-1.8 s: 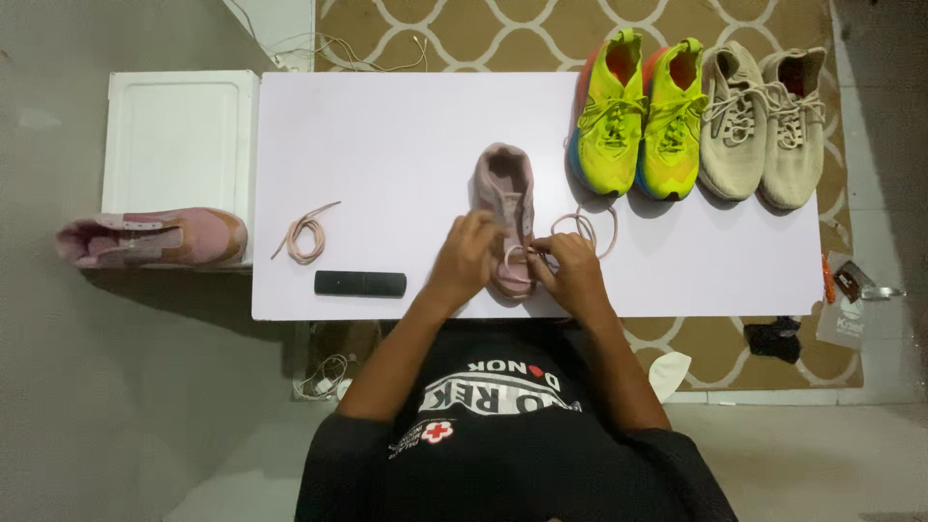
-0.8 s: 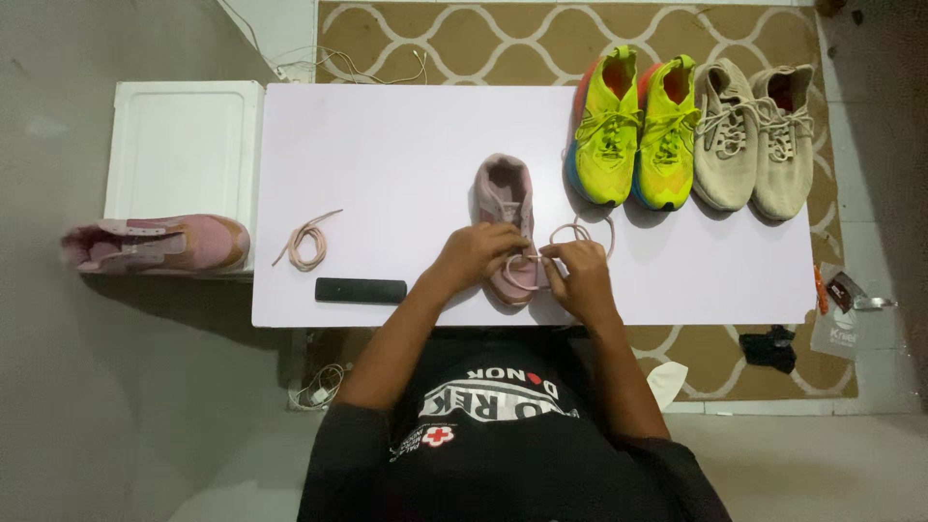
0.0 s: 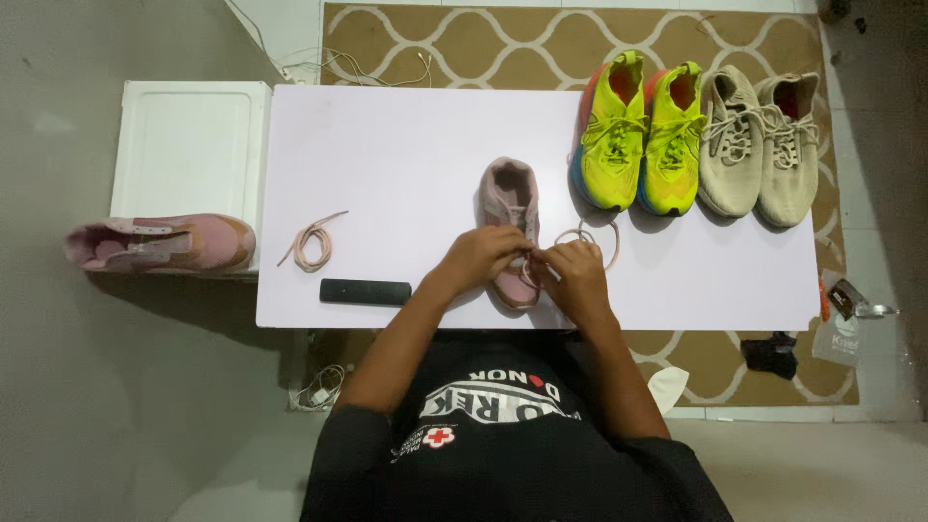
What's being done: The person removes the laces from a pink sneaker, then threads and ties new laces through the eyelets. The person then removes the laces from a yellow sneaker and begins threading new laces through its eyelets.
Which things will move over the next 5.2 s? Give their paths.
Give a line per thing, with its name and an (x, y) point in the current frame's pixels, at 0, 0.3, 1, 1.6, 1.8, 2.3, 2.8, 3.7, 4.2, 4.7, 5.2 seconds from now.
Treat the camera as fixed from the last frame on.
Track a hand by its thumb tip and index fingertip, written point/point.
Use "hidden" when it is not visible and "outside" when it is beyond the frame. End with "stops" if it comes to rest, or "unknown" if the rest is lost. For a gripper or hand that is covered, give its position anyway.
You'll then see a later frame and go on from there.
pink shoelace: (551, 255) (556, 262) (548, 252) (561, 269) (556, 268) (551, 268) (547, 270) stops
right hand: (532, 268)/(536, 258) (562, 261)/(562, 260) (529, 263)/(531, 254) (591, 259)/(591, 257) (566, 263)/(566, 241) (555, 262)/(558, 259) (547, 268)/(545, 250) (563, 265)/(560, 247) (559, 251)/(560, 252) (547, 262)/(544, 246) (568, 246)/(567, 247)

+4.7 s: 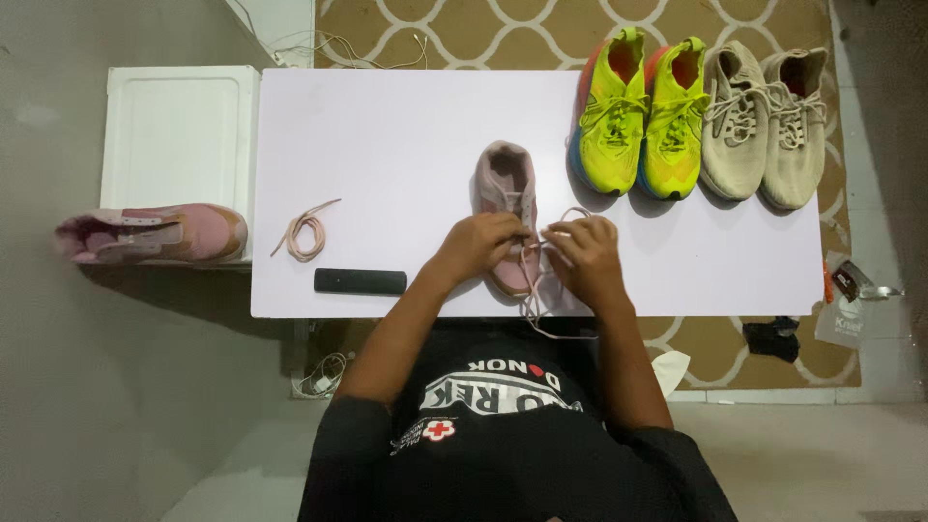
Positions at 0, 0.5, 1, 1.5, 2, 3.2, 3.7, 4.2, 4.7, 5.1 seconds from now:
pink shoelace: (541, 264) (547, 264) (546, 266) (556, 268) (552, 274) (556, 270) (553, 267) (541, 274) (530, 275) (531, 281)
left hand: (515, 244)/(528, 231) (509, 244)/(525, 232) (514, 243)/(528, 233) (515, 247)/(527, 234) (515, 247)/(526, 236) (529, 244)/(534, 229) (515, 250)/(521, 252) (533, 285)/(541, 290) (494, 254)/(491, 264) (517, 284)/(532, 291)
right hand: (549, 252)/(545, 235) (571, 235)/(569, 235) (547, 254)/(546, 235) (564, 247)/(564, 248) (548, 259)/(544, 239) (554, 255)/(552, 247) (560, 241)/(561, 232) (546, 240)/(541, 231) (522, 278)/(525, 272) (524, 282)/(523, 273)

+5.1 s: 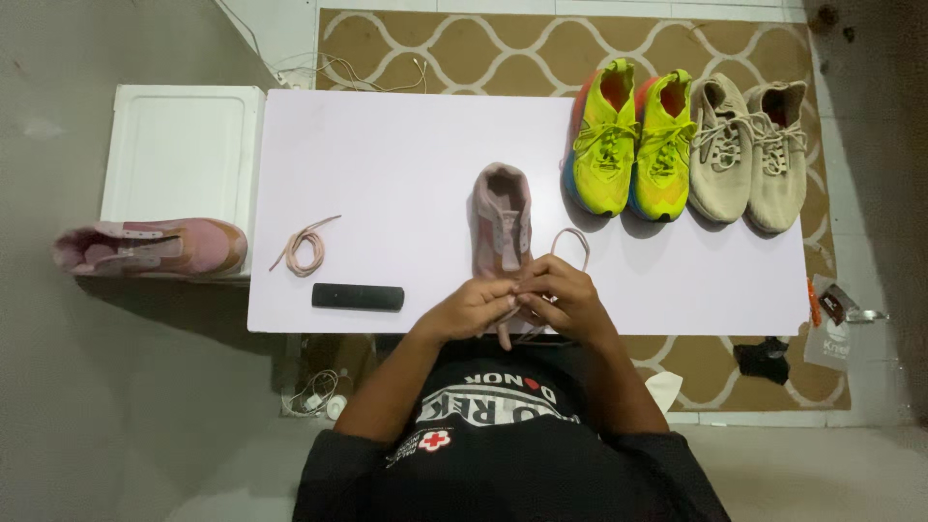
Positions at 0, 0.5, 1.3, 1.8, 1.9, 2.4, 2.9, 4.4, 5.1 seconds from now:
pink shoelace: (528, 296) (526, 298) (525, 276) (528, 286) (529, 287) (533, 298) (525, 294) (500, 259) (523, 291)
left hand: (514, 299)/(528, 306) (511, 289)/(523, 307) (487, 273)/(499, 284) (513, 277)/(518, 286) (518, 282)/(526, 290) (512, 287)/(522, 303) (508, 289)/(518, 311) (498, 267)/(518, 247) (517, 303)/(537, 306)
right hand: (521, 296)/(520, 288) (516, 297)/(524, 290) (528, 269)/(519, 262) (524, 289)/(521, 281) (526, 290)/(528, 282) (539, 299)/(536, 288) (524, 279)/(519, 267) (511, 300)/(503, 290) (535, 270)/(527, 268)

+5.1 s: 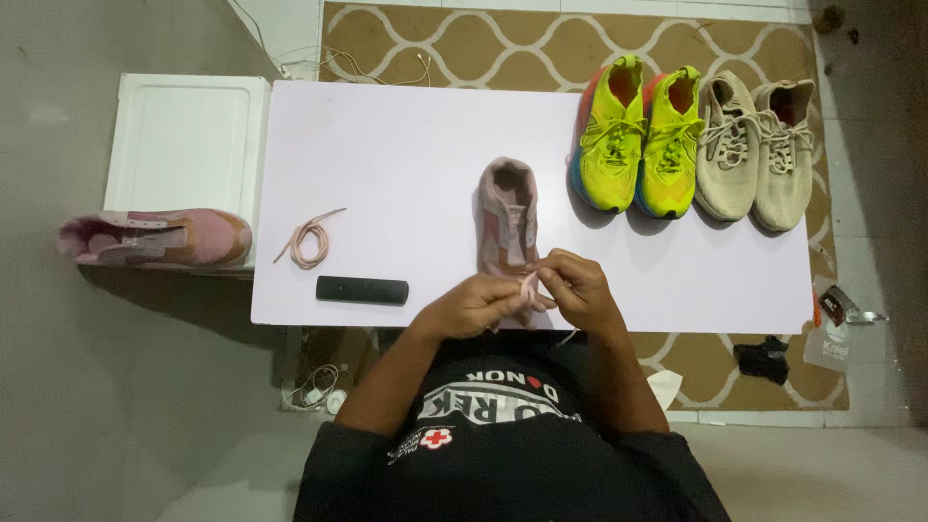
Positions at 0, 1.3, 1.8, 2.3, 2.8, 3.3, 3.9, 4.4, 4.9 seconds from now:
pink shoelace: (528, 290) (499, 256) (525, 290) (474, 263) (352, 253) (302, 252) (298, 242) stops
left hand: (522, 302)/(541, 306) (498, 260)/(520, 242) (518, 298)/(537, 312) (481, 267)/(497, 275) (374, 242)/(373, 240) (329, 248)/(318, 244) (458, 262)/(448, 240) (503, 265)/(479, 234) (495, 271)/(465, 235)
right hand: (540, 269)/(532, 268) (510, 299)/(506, 288) (545, 269)/(540, 262) (496, 273)/(486, 260) (387, 235)/(394, 230) (337, 237)/(333, 226) (468, 252)/(465, 223) (503, 316)/(535, 245) (506, 320)/(532, 248)

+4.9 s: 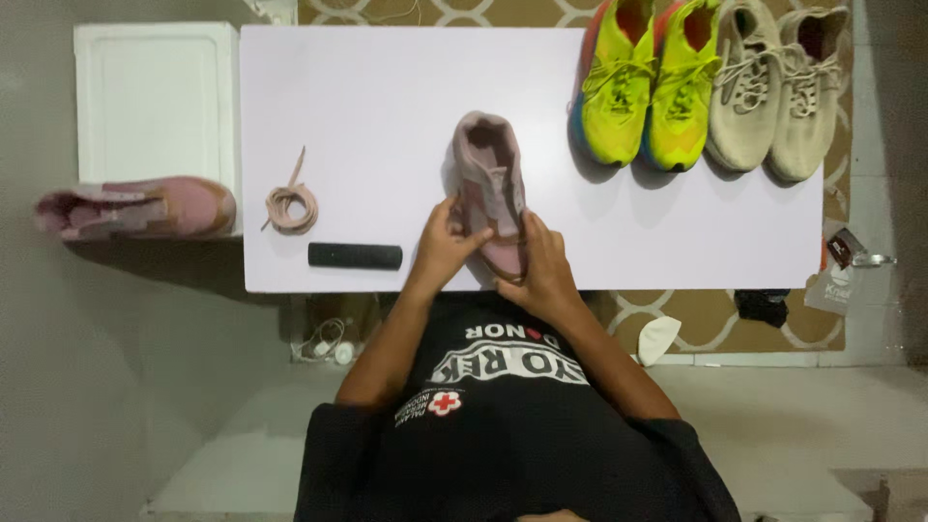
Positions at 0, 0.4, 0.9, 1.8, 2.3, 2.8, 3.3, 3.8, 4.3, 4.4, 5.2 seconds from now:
pink sneaker: (492, 194) (436, 196) (307, 167) (133, 113) (114, 162) (98, 173) (88, 175) (85, 176) (80, 183) (75, 185) (53, 200)
left hand: (490, 234)/(457, 197) (467, 246)/(425, 203) (396, 232)/(343, 198) (355, 239)/(335, 221) (272, 173)/(222, 183) (262, 179)/(208, 195) (263, 182)/(210, 192) (260, 180)/(218, 181) (263, 181)/(212, 188) (257, 180)/(203, 190) (251, 190)/(198, 198)
right hand: (503, 284)/(529, 209) (468, 274)/(498, 198) (403, 213)/(392, 128) (264, 133)/(210, 65) (262, 180)/(211, 108) (272, 191)/(201, 103) (262, 182)/(196, 94) (262, 178)/(205, 98) (264, 192)/(205, 99) (262, 190)/(204, 100) (268, 184)/(198, 85)

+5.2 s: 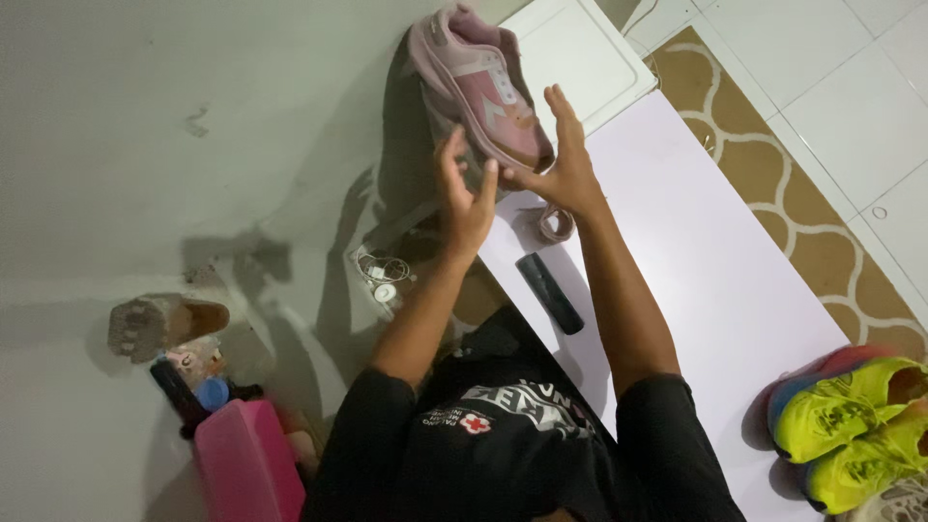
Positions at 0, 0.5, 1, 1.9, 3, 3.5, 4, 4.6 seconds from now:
neon yellow sneaker: (844, 403) (844, 403) (844, 403) (844, 403) (800, 390) (700, 392) (683, 388) (683, 388)
left hand: (492, 168)/(459, 134) outside outside (682, 446)/(677, 443) (696, 381)/(683, 346) (635, 396)/(651, 352) (659, 374)/(677, 351) (642, 350)/(666, 350)
right hand: (503, 176)/(551, 87) outside outside (738, 498)/(740, 513) (681, 422)/(699, 421) (598, 432)/(608, 424) (675, 409)/(697, 405) (691, 410)/(702, 411)

